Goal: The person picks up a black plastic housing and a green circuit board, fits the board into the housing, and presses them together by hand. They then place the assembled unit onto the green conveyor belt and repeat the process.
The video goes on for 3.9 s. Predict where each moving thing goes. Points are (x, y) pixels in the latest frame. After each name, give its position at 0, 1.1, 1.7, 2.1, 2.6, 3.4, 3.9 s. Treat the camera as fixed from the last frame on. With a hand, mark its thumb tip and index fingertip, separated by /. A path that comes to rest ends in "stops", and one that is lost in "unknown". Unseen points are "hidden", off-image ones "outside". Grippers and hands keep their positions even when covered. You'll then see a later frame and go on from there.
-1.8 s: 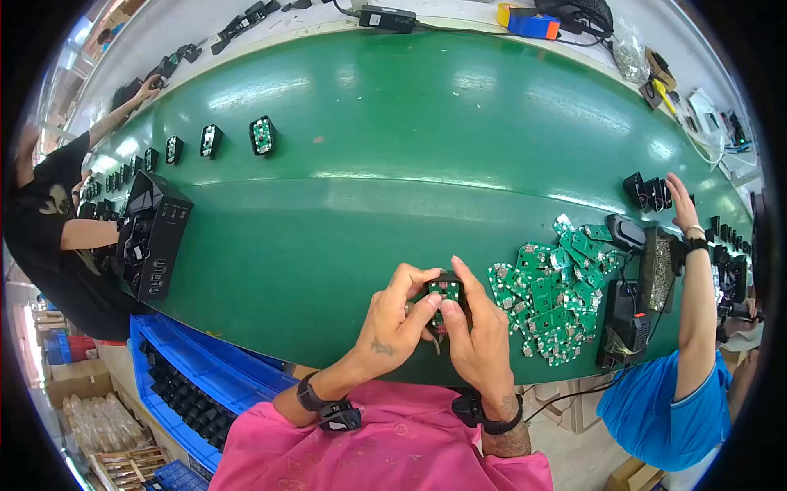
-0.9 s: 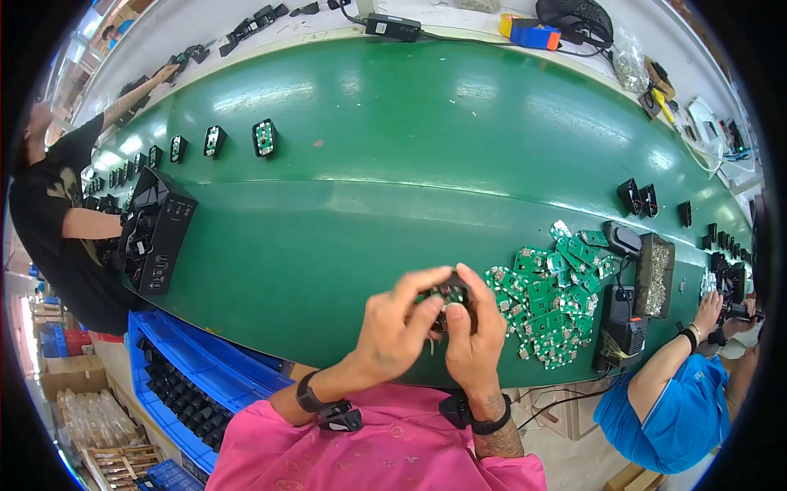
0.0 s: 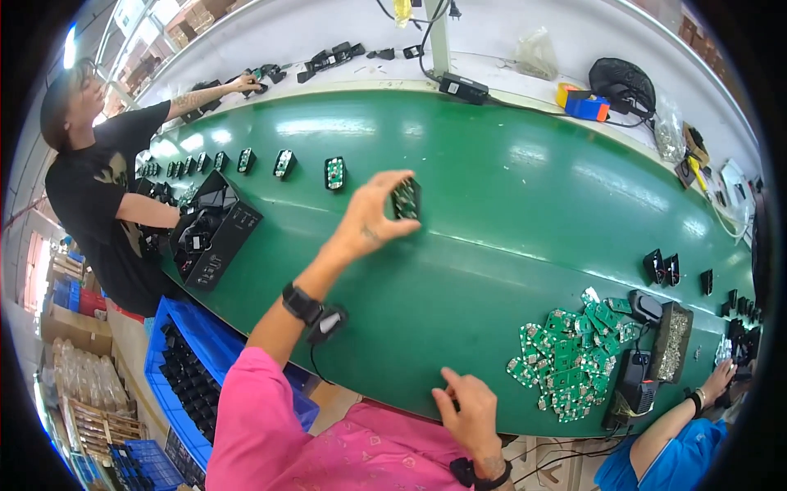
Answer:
black housing with green circuit board: (406, 200) (376, 176) stops
black plastic housing: (653, 266) (663, 278) (560, 291) (487, 334) (488, 354) (507, 348) (503, 352)
green circuit board: hidden hidden hidden (445, 405) (529, 385) (500, 366) (501, 366)
left hand: (414, 227)/(411, 174) (641, 280)/(647, 252) (521, 291)/(511, 248) (459, 335)/(471, 316) (482, 347)/(483, 356) (494, 344)/(507, 328) (491, 378)/(505, 336)
right hand: (437, 394)/(446, 371) (447, 412)/(454, 406) (472, 398)/(501, 377) (454, 427)/(451, 409) (520, 400)/(527, 391) (510, 384)/(512, 373) (516, 382)/(518, 368)

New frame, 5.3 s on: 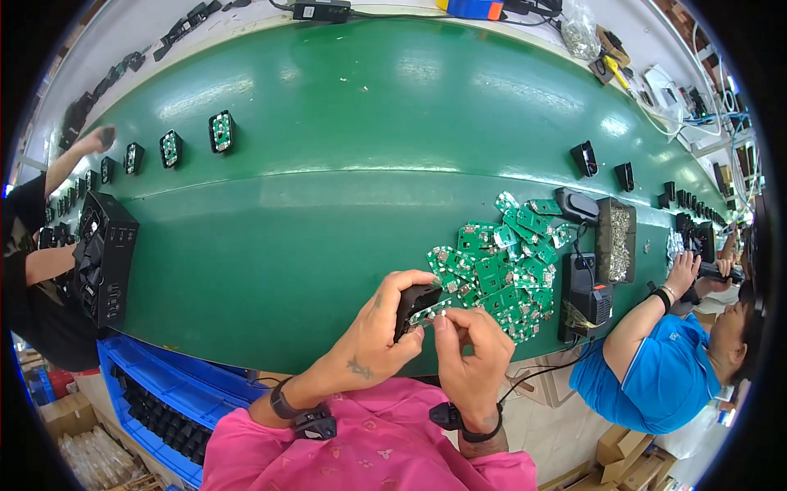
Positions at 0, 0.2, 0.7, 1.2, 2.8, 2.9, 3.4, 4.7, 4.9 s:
black plastic housing: (416, 307) (421, 308) (422, 307) (425, 317) (405, 308) (413, 301) (418, 300) (414, 291) (414, 290)
green circuit board: (429, 313) (433, 313) (436, 313) (436, 322) (438, 318) (424, 329) (415, 312) (413, 291) (413, 291)
left hand: (418, 329)/(425, 277) (423, 332)/(429, 278) (420, 332)/(431, 275) (421, 342)/(440, 289) (410, 334)/(427, 278) (414, 329)/(431, 277) (417, 304)/(427, 264) (409, 293)/(414, 262) (405, 285)/(406, 256)
right hand: (441, 319)/(445, 317) (446, 314)/(452, 311) (447, 326)/(453, 332) (446, 339)/(450, 339) (466, 296)/(456, 304) (445, 304)/(442, 320) (418, 332)/(415, 340) (426, 304)/(433, 315) (425, 299)/(435, 282)

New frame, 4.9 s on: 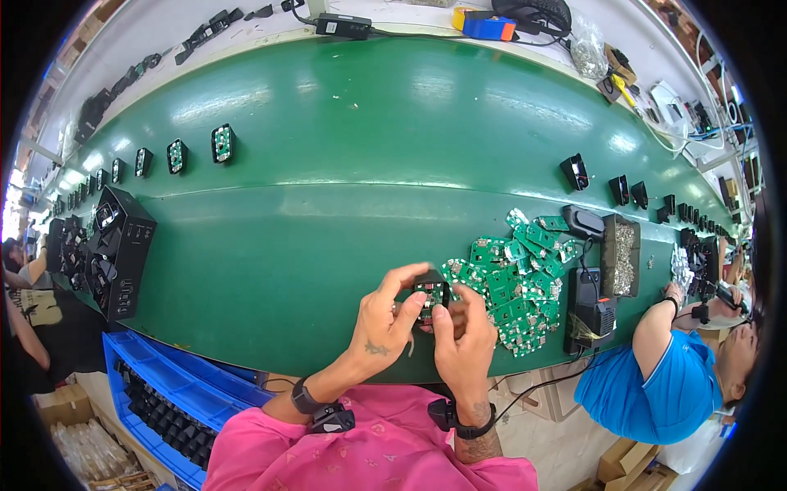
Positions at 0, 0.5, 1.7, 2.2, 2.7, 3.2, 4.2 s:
black plastic housing: (430, 298) (446, 313) (297, 135) (269, 133) stops
green circuit board: (429, 300) hidden (297, 135) (269, 133) stops
black plastic housing: (574, 172) (574, 172) (574, 172) (574, 172) (566, 169) (413, 233) (407, 279)
left hand: (420, 295)/(421, 268) (435, 325)/(447, 300) (311, 162)/(297, 114) (526, 185)/(516, 127) (554, 180)/(548, 151) (366, 225)/(389, 202) (419, 269)/(442, 269)
right hand: (438, 309)/(448, 293) (440, 323)/(461, 291) (394, 345)/(398, 325) (394, 340)/(398, 331) (392, 343)/(396, 333) (485, 305)/(494, 293) (571, 239)/(574, 215)

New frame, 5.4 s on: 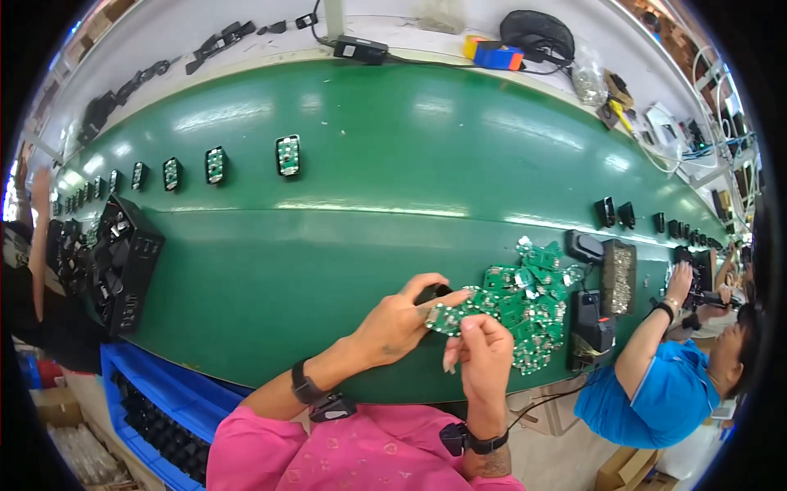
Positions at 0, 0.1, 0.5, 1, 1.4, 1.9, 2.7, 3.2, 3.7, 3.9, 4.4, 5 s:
black plastic housing: (432, 297) (431, 298) (429, 306) (436, 301) (437, 305) (435, 297) (446, 310) (446, 308) (435, 301) (440, 308) (437, 313) (441, 308)
green circuit board: (448, 319) (444, 318) (438, 316) (437, 311) (434, 312) (434, 307) (437, 320) (438, 321) (439, 303) (436, 314) (443, 320) (439, 314)
left hand: (431, 316)/(464, 293) (432, 319)/(462, 295) (441, 333)/(443, 266) (439, 327)/(446, 275) (431, 315)/(444, 276) (428, 312)/(439, 267) (436, 325)/(457, 280) (436, 325)/(458, 283) (428, 314)/(435, 268) (436, 334)/(445, 279) (428, 333)/(441, 294) (417, 313)/(441, 277)
right hand: (467, 320)/(459, 330) (466, 319)/(458, 330) (461, 317)/(452, 326) (463, 313)/(454, 321) (452, 317)/(447, 309) (448, 318)/(448, 319) (448, 331)/(452, 331) (447, 331)/(452, 332) (450, 312)/(454, 311) (452, 317)/(454, 325) (453, 315)/(443, 325) (444, 326)/(444, 338)

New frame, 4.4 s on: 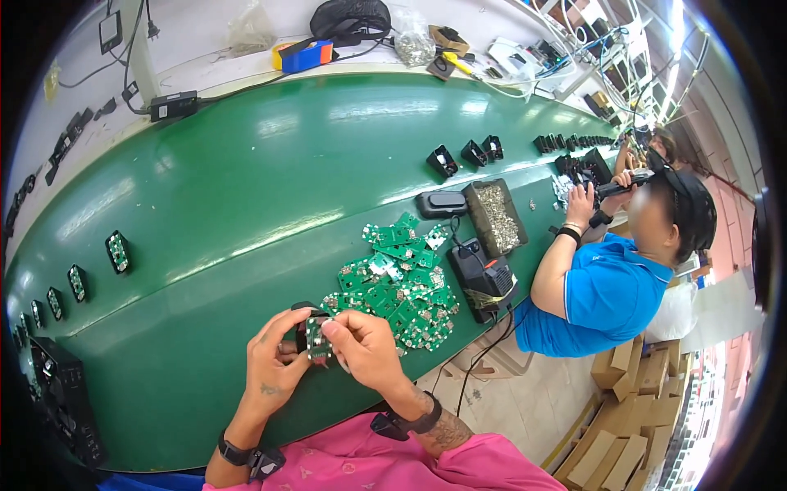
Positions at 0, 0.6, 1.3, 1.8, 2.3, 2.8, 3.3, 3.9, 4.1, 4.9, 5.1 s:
black plastic housing: (311, 331) (309, 326) (296, 324) (301, 327) (282, 328) (295, 324) (314, 328) (273, 303) (165, 229) (128, 234) (128, 234)
green circuit board: (318, 335) (309, 332) (296, 322) (289, 325) (283, 329) (291, 327) (314, 342) (268, 307) (163, 230) (127, 233) (127, 233)
left hand: (314, 352)/(306, 311) (293, 339)/(294, 297) (284, 323)/(281, 305) (294, 342)/(282, 328) (271, 317)/(274, 312) (279, 319)/(286, 306) (294, 334)/(299, 310) (286, 315)/(260, 275) (178, 235)/(157, 216) (417, 187)/(409, 147) (418, 177)/(413, 149)
right hand: (322, 329)/(321, 340) (318, 342)/(326, 353) (303, 329)/(304, 304) (303, 341)/(298, 310) (286, 362)/(289, 304) (299, 360)/(303, 303) (312, 350)/(316, 299) (301, 365)/(311, 303) (306, 388)/(301, 349) (318, 404)/(315, 380) (322, 403)/(318, 381)

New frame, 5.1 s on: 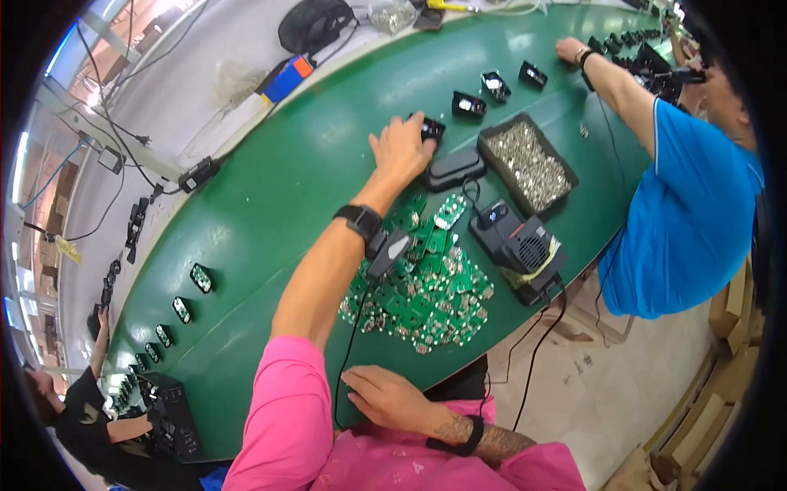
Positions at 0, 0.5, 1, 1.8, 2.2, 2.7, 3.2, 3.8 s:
black plastic housing: (428, 129) (404, 136) (288, 276) (287, 310) (288, 324) (298, 327) (316, 325) (333, 318)
green circuit board: (450, 211) (450, 211) (450, 211) (459, 195) (393, 314) (394, 312) (395, 312) (369, 319)
left hand: (431, 146)/(417, 118) (396, 150)/(388, 126) (267, 285)/(276, 250) (334, 320)/(331, 274) (362, 336)/(312, 292) (368, 341)/(331, 305) (371, 349)/(355, 288) (365, 326)/(367, 286)
right hand: (354, 398)/(345, 378) (449, 319)/(449, 295) (447, 244)/(446, 205) (466, 206)/(457, 184) (386, 334)/(385, 297) (388, 331)/(389, 297) (395, 327)/(391, 297) (380, 329)/(370, 312)

